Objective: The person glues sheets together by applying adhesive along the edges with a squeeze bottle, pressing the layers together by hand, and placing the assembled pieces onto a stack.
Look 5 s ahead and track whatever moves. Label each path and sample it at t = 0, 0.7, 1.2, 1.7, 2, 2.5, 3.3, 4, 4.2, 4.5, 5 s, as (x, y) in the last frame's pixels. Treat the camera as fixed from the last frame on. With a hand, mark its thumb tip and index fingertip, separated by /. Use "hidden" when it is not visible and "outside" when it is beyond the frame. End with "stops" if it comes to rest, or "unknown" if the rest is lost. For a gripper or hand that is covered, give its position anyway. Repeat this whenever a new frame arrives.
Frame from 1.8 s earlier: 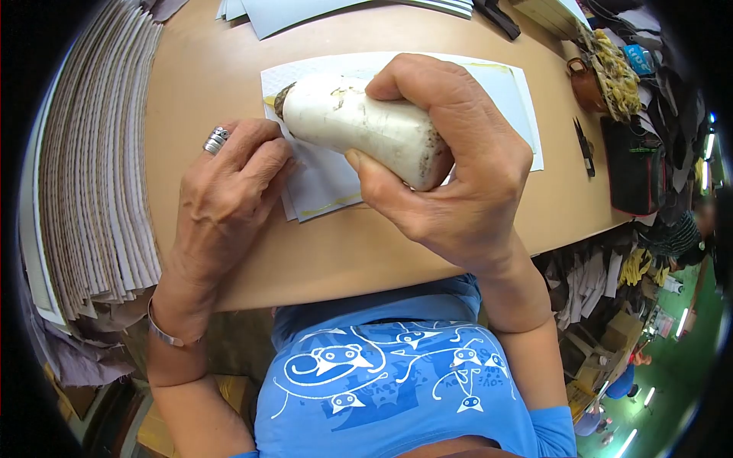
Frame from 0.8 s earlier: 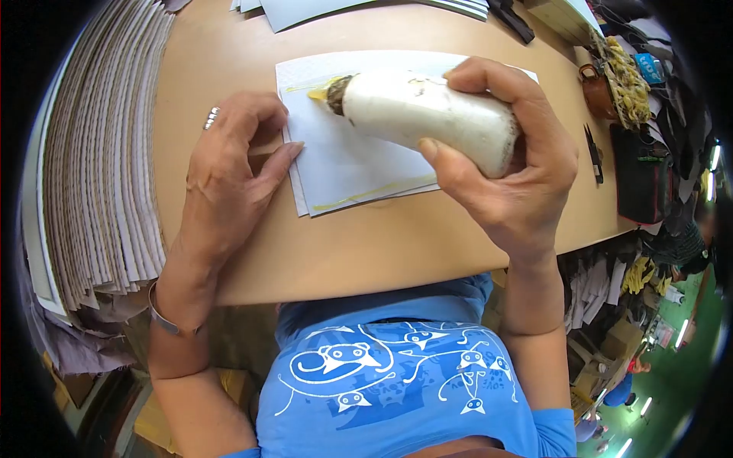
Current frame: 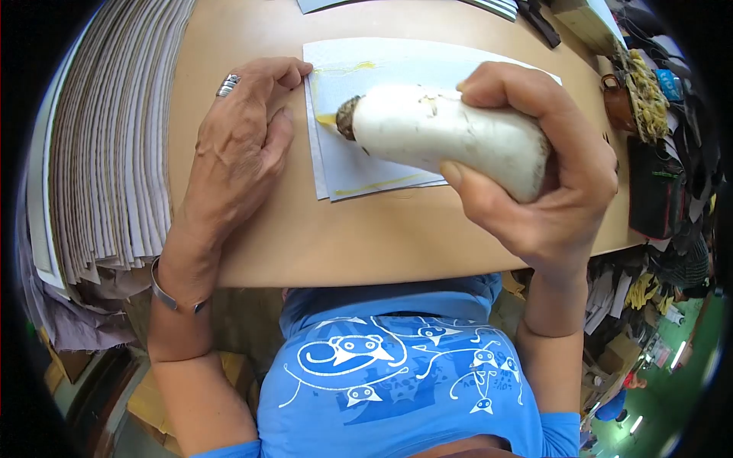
white glue squeeze bottle: (441, 132) (457, 225) (451, 153) (554, 182) (537, 188) (616, 179) stops
gray sheet with pale blue back: (418, 78) (418, 78) (418, 78) (418, 78) (418, 78) (418, 78) (501, 127) (523, 124) (520, 121) (519, 125) (530, 64)
left hand: (277, 111)/(294, 71) (265, 106)/(294, 75) (272, 112)/(300, 70) (326, 123)/(312, 71) (320, 118)/(309, 69) (317, 106)/(310, 66) (312, 171)/(310, 136) (290, 140)/(297, 123) (288, 137)/(291, 122) (276, 134)/(276, 116) (266, 40)/(256, 39)
right hand: (465, 154)/(479, 80) (483, 260)/(500, 204) (483, 198)/(496, 120) (566, 211)/(596, 176) (545, 222)/(576, 183) (630, 201)/(639, 184) (608, 185)/(623, 175) (582, 178)/(597, 156) (580, 158)/(587, 133) (583, 143)/(586, 129) (648, 138)/(657, 120)

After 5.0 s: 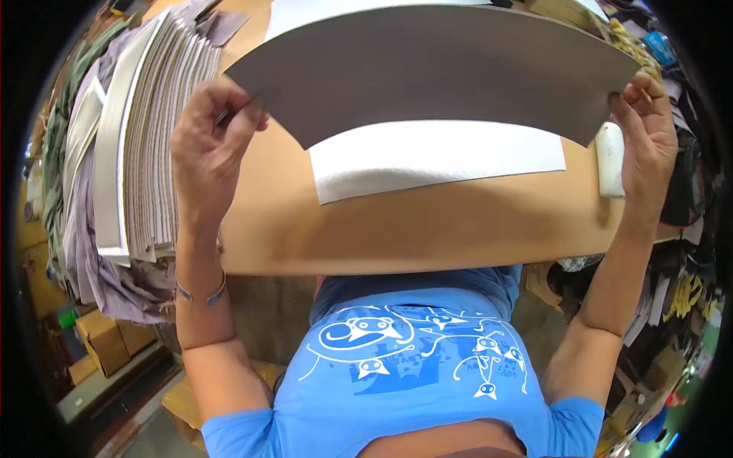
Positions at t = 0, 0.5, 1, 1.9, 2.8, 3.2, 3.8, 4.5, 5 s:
gray sheet with pale blue back: (429, 69) (444, 117) (442, 123) (437, 134) (440, 133) (439, 133) (433, 129) (437, 134) (451, 123)
left hand: (254, 103)/(248, 104) (304, 109)/(283, 90) (312, 116)/(287, 100) (314, 119)/(291, 101) (314, 118)/(290, 103) (316, 118)/(293, 102) (314, 122)/(314, 112) (297, 96)/(292, 81) (393, 183)/(382, 105)
right hand: (620, 101)/(626, 77) (579, 95)/(577, 68) (564, 101)/(562, 77) (552, 102)/(553, 84) stops

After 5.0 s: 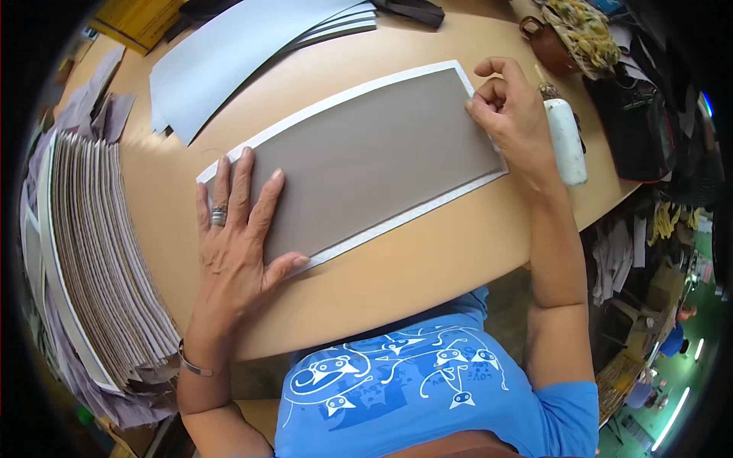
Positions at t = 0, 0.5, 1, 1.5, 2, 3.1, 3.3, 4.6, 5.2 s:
gray sheet with pale blue back: (361, 160) (340, 171) (340, 171) (340, 171) (340, 171) (340, 171) (340, 171) (340, 171) (315, 193)
white textured backing sheet: (361, 160) (361, 160) (361, 160) (361, 160) (361, 160) (361, 160) (361, 160) (361, 160) (316, 188)
left hand: (312, 258)/(276, 173) (312, 254)/(281, 172) (309, 250)/(279, 170) (219, 186)/(199, 143) (200, 194)/(192, 161) (285, 251)/(241, 174) (284, 248)/(243, 175) (269, 226)/(235, 160) (211, 211)/(243, 150)
right hand: (475, 104)/(477, 80) (439, 111)/(440, 77) (356, 172)/(351, 98) (330, 215)/(314, 137) unknown

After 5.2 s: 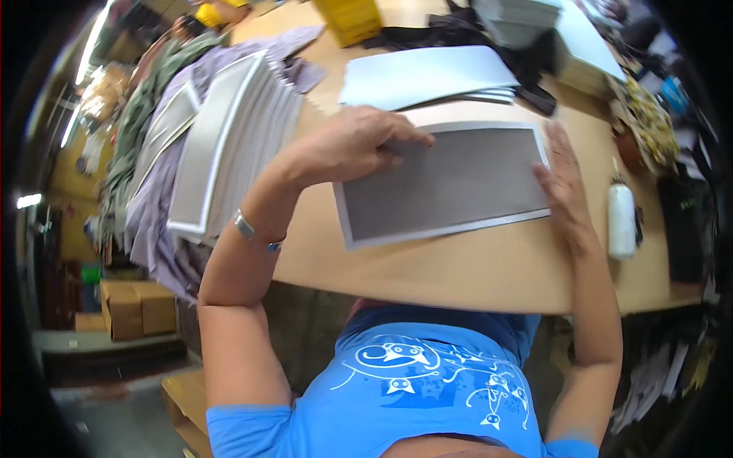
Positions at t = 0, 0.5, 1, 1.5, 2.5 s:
gray sheet with pale blue back: (447, 183) (203, 147) (211, 141) stops
white textured backing sheet: (447, 183) (203, 147) (211, 141) stops
left hand: (387, 158)/(422, 136) (176, 179)/(177, 157) (355, 147)/(429, 140) (358, 163)/(446, 174) (433, 222)/(467, 189)
right hand: (531, 165)/(545, 122) (528, 167)/(542, 127) (481, 190)/(496, 123) (446, 167)/(438, 124) (465, 183)/(455, 149)

